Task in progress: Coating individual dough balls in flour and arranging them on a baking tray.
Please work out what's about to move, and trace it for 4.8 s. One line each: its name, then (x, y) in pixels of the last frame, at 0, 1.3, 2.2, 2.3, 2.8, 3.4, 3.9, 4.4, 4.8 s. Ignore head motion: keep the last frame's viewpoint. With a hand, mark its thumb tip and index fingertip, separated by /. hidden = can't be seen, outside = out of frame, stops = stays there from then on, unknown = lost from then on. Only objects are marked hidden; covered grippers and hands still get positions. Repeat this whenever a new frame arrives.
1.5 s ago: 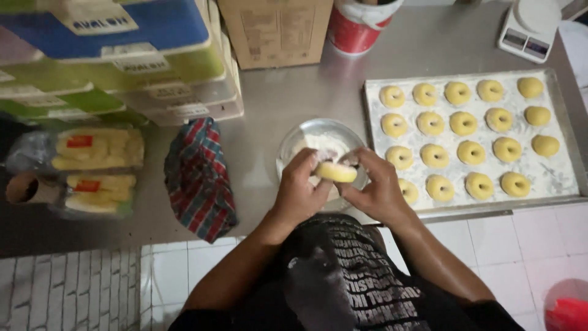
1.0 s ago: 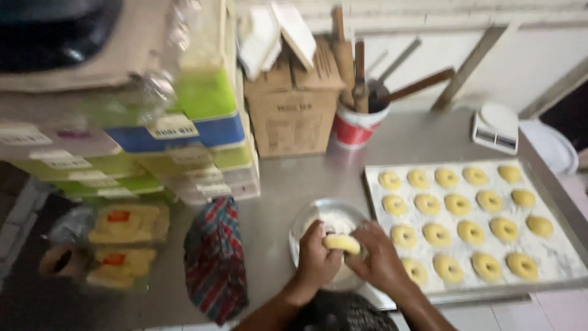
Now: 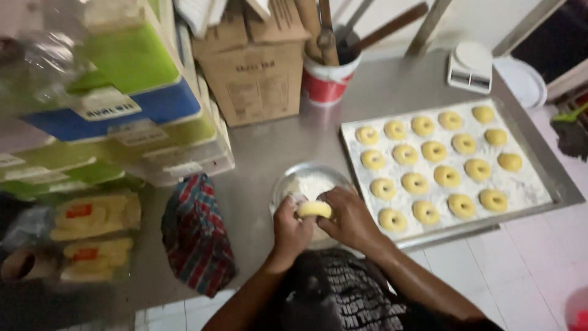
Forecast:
yellow dough ring: (314, 210) (323, 209) (321, 205) (318, 202) (333, 216) (435, 214) (538, 194) (533, 194) (525, 194)
left hand: (308, 211)/(306, 208) (316, 214)/(315, 200) (315, 209)/(313, 198) (313, 208)/(310, 196) (331, 217)/(332, 207) (441, 208)/(433, 197) (564, 179)/(538, 178) (550, 178)/(533, 176) (491, 184)/(483, 178)
right hand: (314, 220)/(322, 202) (325, 216)/(328, 198) (324, 217)/(325, 199) (322, 216)/(325, 198) (338, 225)/(343, 201) (449, 202)/(440, 199) (547, 186)/(534, 186) (543, 184)/(531, 183) (550, 184)/(548, 173)

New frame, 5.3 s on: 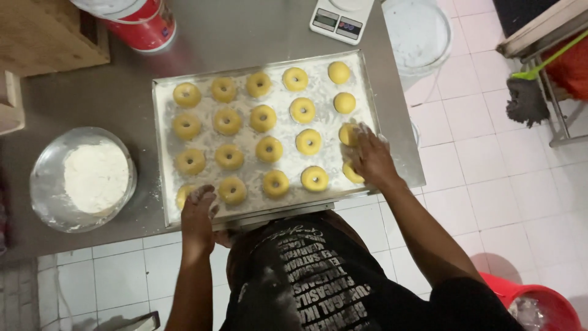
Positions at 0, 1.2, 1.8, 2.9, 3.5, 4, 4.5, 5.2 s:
yellow dough piece: (348, 134) (349, 136) (207, 147) outside (7, 171) outside (46, 174) outside
left hand: (212, 195)/(209, 186) (221, 190)/(223, 181) (105, 199)/(111, 190) outside (19, 182)/(19, 162) outside (46, 182)/(61, 151) outside
right hand: (349, 153)/(357, 132) (343, 149)/(349, 133) (214, 147)/(204, 141) outside (37, 195)/outside (26, 202)/outside (49, 196)/(28, 176) outside

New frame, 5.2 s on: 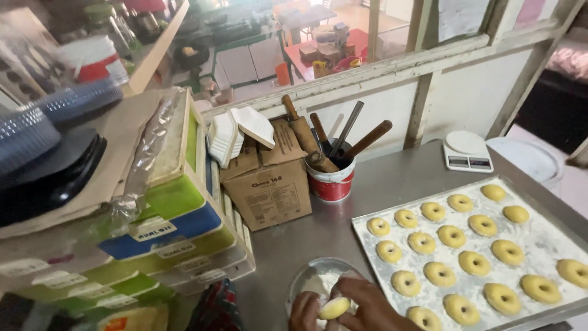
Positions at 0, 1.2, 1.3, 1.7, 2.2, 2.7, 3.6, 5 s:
yellow dough piece: (334, 308) (325, 311) (317, 308) (312, 306) (313, 307) (316, 313) (343, 307) (321, 312)
left hand: (331, 302)/(322, 301) (330, 317)/(321, 305) (326, 312)/(317, 308) (321, 316)/(316, 301) (321, 320)/(317, 303) (314, 319)/(311, 315) (322, 314)/(314, 311) (312, 303)/(304, 296)
right hand: (332, 313)/(334, 304) (334, 320)/(331, 308) (332, 322)/(329, 307) (328, 319)/(327, 308) (327, 321)/(331, 311) (330, 325)/(332, 315) (331, 314)/(333, 307) (342, 316)/(338, 299)

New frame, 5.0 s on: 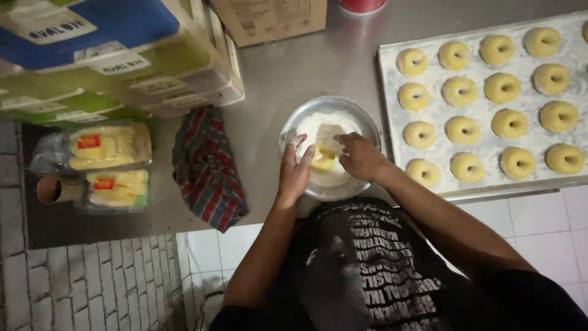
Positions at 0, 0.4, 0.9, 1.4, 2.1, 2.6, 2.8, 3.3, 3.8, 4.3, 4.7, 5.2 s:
yellow dough piece: (322, 159) (313, 157) (315, 167) (538, 125) outside stops
yellow dough piece: outside outside outside outside outside outside outside outside outside outside outside (552, 69)
left hand: (312, 147)/(303, 136) (296, 150)/(288, 140) (296, 156)/(294, 147) (317, 162)/(322, 154) (451, 186)/(438, 174) (483, 179)/(465, 168) (486, 176)/(470, 164) (493, 167)/(471, 157) (478, 167)/(460, 158) (492, 169)/(469, 158) (474, 179)/(453, 168) (382, 189)/(366, 178)
right hand: (341, 157)/(339, 139) (320, 165)/(322, 152) (319, 163)/(313, 148) (548, 119)/(550, 106) outside outside outside outside outside outside (586, 87)/(586, 84) (581, 66)/(545, 66)

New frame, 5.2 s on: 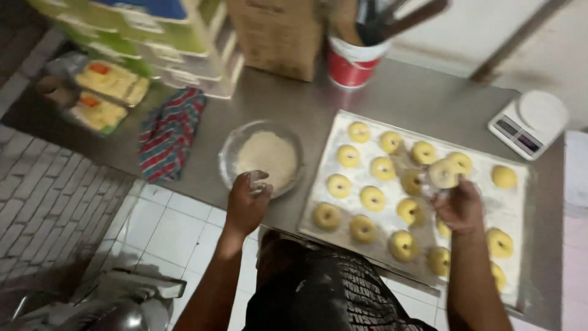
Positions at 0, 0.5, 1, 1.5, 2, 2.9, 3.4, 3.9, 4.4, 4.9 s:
yellow dough piece: (444, 174) (255, 165) (254, 150) (243, 125) (259, 149) (235, 147) (247, 153) (233, 155) stops
left hand: (269, 186)/(265, 176) (175, 172)/(175, 160) (214, 157)/(208, 141) (244, 133)/(244, 121) (241, 139)/(261, 147) (229, 151)/(235, 133) (241, 162)/(242, 146) (229, 150)/(229, 148) (238, 159)/(241, 147) (233, 155)/(231, 152)
right hand: (457, 176)/(438, 168) (254, 178)/(259, 166) (267, 142)/(267, 156) (244, 152)/(241, 134) (269, 175)/(265, 151) (230, 155)/(239, 135) (245, 154)/(248, 144) (239, 163)/(242, 147) (238, 165)/(241, 160) (239, 163)/(243, 155)

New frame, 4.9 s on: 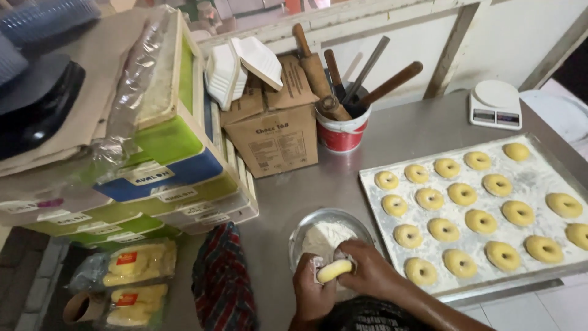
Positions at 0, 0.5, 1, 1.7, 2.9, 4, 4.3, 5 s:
yellow dough piece: (334, 269) (332, 267) (330, 263) (336, 266) (347, 271) (531, 178) (537, 179) (538, 178)
left hand: (329, 269)/(325, 267) (326, 269)/(322, 261) (326, 267)/(327, 255) (327, 266)/(323, 253) (339, 273)/(339, 258) (455, 280)/(443, 266) (471, 278)/(458, 263) (478, 282)/(461, 268)
right hand: (339, 274)/(338, 263) (340, 270)/(337, 257) (339, 270)/(338, 260) (340, 271)/(343, 263) (347, 275)/(344, 264) (534, 173)/(529, 171) (543, 174)/(540, 175) (567, 177)/(554, 172)

